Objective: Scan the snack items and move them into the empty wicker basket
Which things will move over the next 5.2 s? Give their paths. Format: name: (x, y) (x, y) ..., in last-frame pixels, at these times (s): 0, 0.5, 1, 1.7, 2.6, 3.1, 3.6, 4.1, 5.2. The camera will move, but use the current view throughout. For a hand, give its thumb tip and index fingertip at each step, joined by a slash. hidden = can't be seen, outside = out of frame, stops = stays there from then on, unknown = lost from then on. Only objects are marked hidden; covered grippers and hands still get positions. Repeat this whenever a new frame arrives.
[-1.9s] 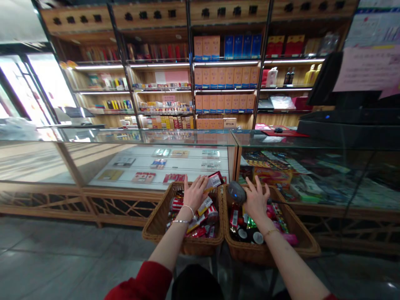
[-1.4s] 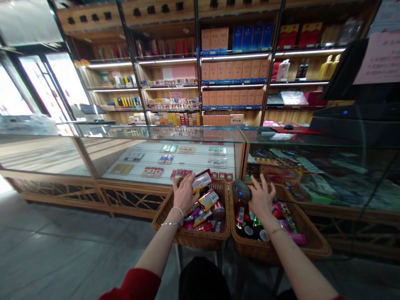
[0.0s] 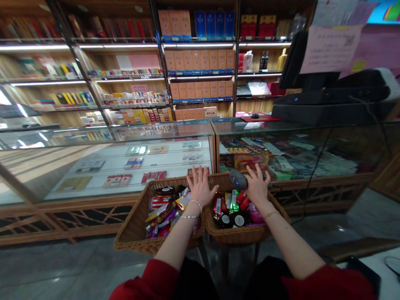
gray handheld barcode scanner: (238, 179) (245, 182) (247, 182) (248, 183) (244, 185) (237, 187) (234, 189) stops
round black snack with white label: (239, 220) (239, 220) (239, 220) (239, 221) (227, 182) (223, 184) stops
left hand: (217, 186)/(206, 168) (233, 203)/(229, 182) (228, 220)/(246, 204) (233, 219)/(247, 211) (224, 192)/(224, 172) (220, 193)/(222, 172) stops
right hand: (248, 183)/(243, 178) (255, 184)/(250, 181) (256, 184)/(252, 181) (257, 185)/(253, 181) (253, 187)/(247, 182) (246, 188)/(240, 184) (243, 188)/(237, 186) stops

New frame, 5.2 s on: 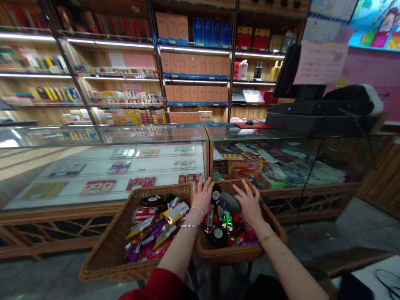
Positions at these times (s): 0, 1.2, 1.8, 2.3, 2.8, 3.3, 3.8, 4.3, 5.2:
gray handheld barcode scanner: (229, 203) (231, 196) (225, 195) (218, 197) (218, 198) (227, 195) (241, 194) (248, 194) (250, 193)
round black snack with white label: (216, 195) (212, 189) (204, 188) (179, 190) (171, 204) (170, 202) stops
left hand: (212, 204)/(215, 183) (211, 201)/(208, 180) (205, 201)/(197, 179) (180, 201)/(167, 182) (176, 199)/(156, 183) (187, 196)/(170, 180) (213, 196)/(199, 177) (234, 205)/(225, 185) (239, 210)/(235, 206)
right hand: (240, 202)/(233, 200) (242, 196)/(235, 191) (237, 197)/(228, 190) (228, 199)/(221, 193) (230, 201)/(222, 194) (238, 198)/(230, 191) (250, 197)/(245, 190) (258, 200)/(253, 193) (259, 201)/(256, 192)

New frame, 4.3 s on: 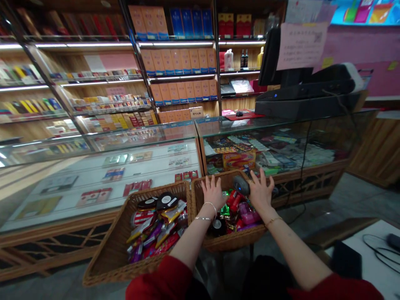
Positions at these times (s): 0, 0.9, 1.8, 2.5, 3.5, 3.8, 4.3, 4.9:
gray handheld barcode scanner: (241, 185) (243, 184) (243, 184) (233, 183) (225, 190) stops
red candy stick pack: (236, 202) (236, 202) (227, 193) (208, 180) (208, 184) stops
left hand: (228, 197)/(219, 179) (235, 200)/(231, 198) (223, 193)/(223, 193) (203, 187)/(203, 181) (202, 190)/(202, 183) stops
right hand: (251, 188)/(246, 183) (252, 190)/(249, 182) (253, 191)/(249, 182) (243, 189)/(239, 182) (237, 194)/(231, 189) stops

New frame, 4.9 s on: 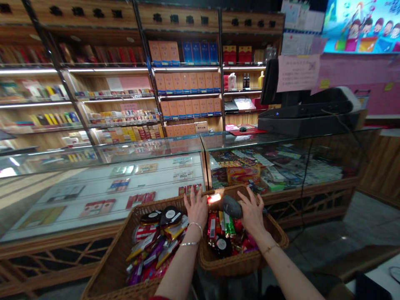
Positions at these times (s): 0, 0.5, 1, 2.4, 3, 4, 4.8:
gray handheld barcode scanner: (232, 207) (231, 207) (231, 207) (226, 200) (216, 204) (217, 205) (231, 198)
red candy stick pack: (214, 198) (213, 198) (213, 198) (208, 194) (192, 202) (137, 246) (137, 242)
left hand: (206, 204)/(208, 198) (205, 205)/(208, 199) (208, 205)/(208, 198) (204, 203)/(202, 196) (187, 210)/(185, 205) (168, 216)/(155, 205) (210, 207)/(200, 192)
right hand: (243, 210)/(236, 206) (243, 210)/(235, 206) (243, 210)/(235, 206) (239, 207)/(231, 200) (229, 207)/(221, 202) (229, 207)/(222, 202) (242, 204)/(236, 197)

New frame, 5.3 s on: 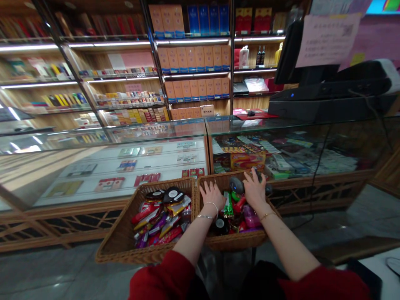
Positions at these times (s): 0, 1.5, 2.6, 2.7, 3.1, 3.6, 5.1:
green gum pack: (227, 204) (223, 183) (215, 176) stops
left hand: (225, 197)/(216, 184) (215, 188)/(217, 184) (206, 182)/(211, 174) stops

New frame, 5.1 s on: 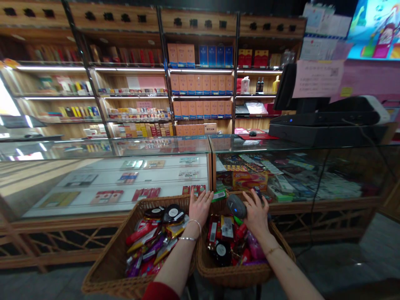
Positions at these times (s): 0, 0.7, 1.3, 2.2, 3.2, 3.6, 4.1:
gray handheld barcode scanner: (236, 206) (235, 205) (232, 203) (222, 206) (216, 211) (216, 212) (219, 210)
green gum pack: (219, 196) (217, 194) (217, 192) (202, 196) (175, 215) hidden hidden
left hand: (209, 201)/(215, 193) (207, 202)/(214, 193) (208, 202)/(213, 192) (195, 208)/(199, 198) (163, 230)/(168, 212) (166, 229)/(156, 209) (180, 223)/(166, 204)
right hand: (247, 212)/(241, 205) (246, 210)/(240, 204) (243, 210)/(237, 203) (233, 210)/(227, 205) (228, 215)/(221, 209) (228, 217)/(221, 211) (232, 215)/(225, 209)

